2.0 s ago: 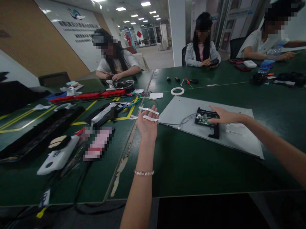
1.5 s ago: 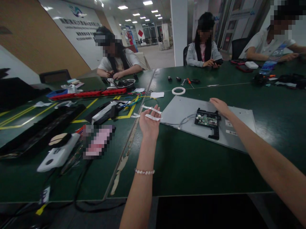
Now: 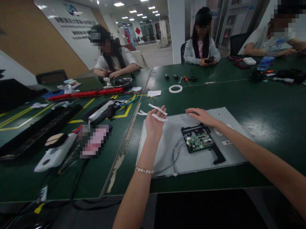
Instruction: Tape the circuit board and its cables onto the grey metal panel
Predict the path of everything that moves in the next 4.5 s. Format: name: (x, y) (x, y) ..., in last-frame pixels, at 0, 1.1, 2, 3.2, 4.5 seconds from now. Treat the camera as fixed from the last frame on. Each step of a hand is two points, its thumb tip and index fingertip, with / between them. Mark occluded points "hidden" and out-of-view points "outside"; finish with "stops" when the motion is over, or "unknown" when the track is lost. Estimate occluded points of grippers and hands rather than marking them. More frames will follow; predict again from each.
green circuit board in black frame with cables: (197, 139) (198, 137) (196, 133) (200, 131) (200, 129)
right hand: (190, 115)/(186, 112) (212, 146)/(201, 121) (210, 131)/(206, 116) (216, 129)/(213, 113) (209, 136)/(207, 111)

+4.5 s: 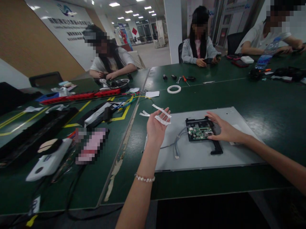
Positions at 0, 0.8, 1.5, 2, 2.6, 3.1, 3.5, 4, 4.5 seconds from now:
white tape strip: (162, 111) (164, 110) (167, 111) (172, 112) (175, 114) (198, 113) (216, 146) (219, 143) (220, 144)
white tape strip: (157, 118) (159, 118) (161, 119) (166, 121) (166, 120) (170, 114) (200, 125) (211, 138) (212, 141)
white tape strip: (147, 114) (148, 114) (151, 114) (158, 114) (164, 116) (173, 113) (203, 122) (213, 134) (214, 138)
left hand: (159, 112)/(162, 111) (161, 113)/(164, 111) (164, 114)/(167, 111) (171, 114)/(173, 113) (178, 117)/(177, 117) (182, 117)/(185, 117) (207, 136)/(208, 142) (212, 145)/(213, 152) (213, 146)/(211, 152)
right hand: (210, 138)/(207, 112) (212, 119)/(209, 106) (211, 121)/(207, 112) (210, 113)/(206, 107) (180, 122)/(180, 121) (209, 119)/(208, 121) (225, 143)/(228, 148) (220, 141)/(225, 144) (228, 141)/(231, 139)

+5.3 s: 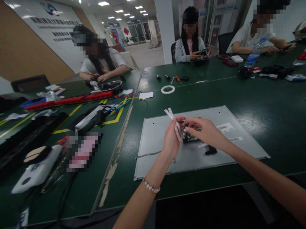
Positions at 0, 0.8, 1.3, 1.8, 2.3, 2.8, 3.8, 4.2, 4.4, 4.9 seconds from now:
white tape strip: (173, 121) (194, 105) (206, 129) (201, 144) (199, 143) (198, 145) (221, 140) (207, 120) (199, 119) (201, 121)
white tape strip: (173, 116) (173, 119) (194, 122) (187, 124) (186, 127) (186, 126) (187, 123) (191, 121) (189, 117) (191, 117)
left hand: (177, 119)/(183, 120) (178, 119)/(185, 120) (193, 128)/(197, 126) (189, 127)/(194, 125) (190, 126)/(195, 126) (190, 126)/(194, 126) (189, 126)/(194, 125) (189, 126)/(191, 123) (188, 122)/(191, 119) (196, 121)/(197, 120)
right hand: (188, 130)/(183, 126) (199, 115)/(199, 116) (216, 137)/(210, 135) (212, 155)/(206, 152) (209, 156)/(203, 154) (207, 156)/(200, 154) (228, 153)/(221, 146) (214, 123)/(213, 126) (204, 120)/(204, 123) (202, 121)/(204, 126)

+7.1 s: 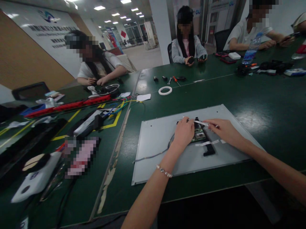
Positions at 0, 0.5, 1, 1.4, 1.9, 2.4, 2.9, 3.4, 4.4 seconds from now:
white tape strip: (185, 118) (184, 118) (184, 118) (185, 118) (185, 118) (185, 118) (182, 109) (182, 122) (170, 139)
left hand: (192, 123)/(194, 121) (191, 123)/(193, 123) (192, 124)/(193, 125) (192, 123)/(193, 123) (192, 123)/(193, 124) (192, 124)/(193, 124) (182, 115)/(187, 116) (180, 124)/(183, 127) (168, 133)/(166, 136)
right hand: (211, 126)/(203, 123) (210, 127)/(203, 125) (210, 130)/(203, 125) (209, 137)/(204, 129) (213, 141)/(205, 130) (215, 141)/(206, 130) (205, 119)/(200, 104) (189, 120)/(187, 121) (179, 150)/(176, 151)

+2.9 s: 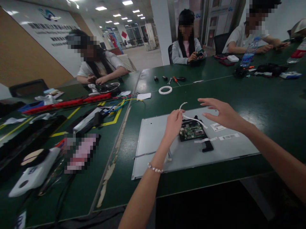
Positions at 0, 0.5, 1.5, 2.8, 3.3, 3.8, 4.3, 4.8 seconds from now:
white tape strip: (182, 106) (181, 118) (170, 135) (174, 139) (176, 143) (174, 145) stops
left hand: (182, 112)/(186, 113) (180, 121)/(183, 124) (168, 130)/(166, 133) (173, 139)/(172, 135) (178, 136)/(168, 132) (180, 123)/(176, 133) (183, 126)/(192, 130) (180, 120)/(195, 125)
right hand: (204, 116)/(199, 101) (188, 117)/(186, 118) (178, 146)/(175, 147) (174, 181)/(173, 151) (175, 180)/(176, 154) (192, 129)/(182, 120) (183, 131)/(178, 125) (185, 126)/(185, 123)

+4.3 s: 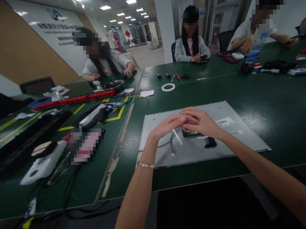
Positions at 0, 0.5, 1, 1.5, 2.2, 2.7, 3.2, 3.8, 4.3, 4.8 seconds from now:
grey metal panel: (195, 134) (195, 134) (195, 134) (195, 134) (195, 134) (195, 134) (205, 129) (251, 115) (260, 109) (269, 102)
green circuit board in black frame with cables: (193, 130) (193, 130) (193, 130) (193, 130) (193, 130) (193, 130) (203, 121) (246, 105) (255, 100) (264, 96)
white tape strip: (203, 137) (203, 137) (203, 137) (203, 137) (203, 137) (203, 137) (218, 133) (253, 115) (259, 109) (265, 103)
white tape strip: (198, 116) (198, 116) (198, 116) (198, 116) (198, 116) (198, 116) (208, 113) (252, 99) (261, 95) (271, 91)
white tape strip: (177, 137) (177, 137) (177, 137) (177, 137) (177, 137) (177, 137) (184, 127) (226, 100) (237, 95) (248, 89)
left hand: (186, 119)/(195, 124) (183, 112)/(198, 119) (184, 111)/(199, 117) (176, 104)/(197, 113) (176, 105)/(183, 107) (167, 104)/(170, 106) (170, 107)/(171, 108) (172, 109)/(172, 109) (176, 114)/(176, 115) (178, 115)/(177, 116)
right hand: (186, 125)/(181, 118) (188, 120)/(188, 117) (189, 120)/(189, 117) (192, 118)/(190, 114) (201, 109)/(198, 104) (220, 127)/(213, 114) (230, 123)/(223, 112) (278, 117)/(280, 110) unknown

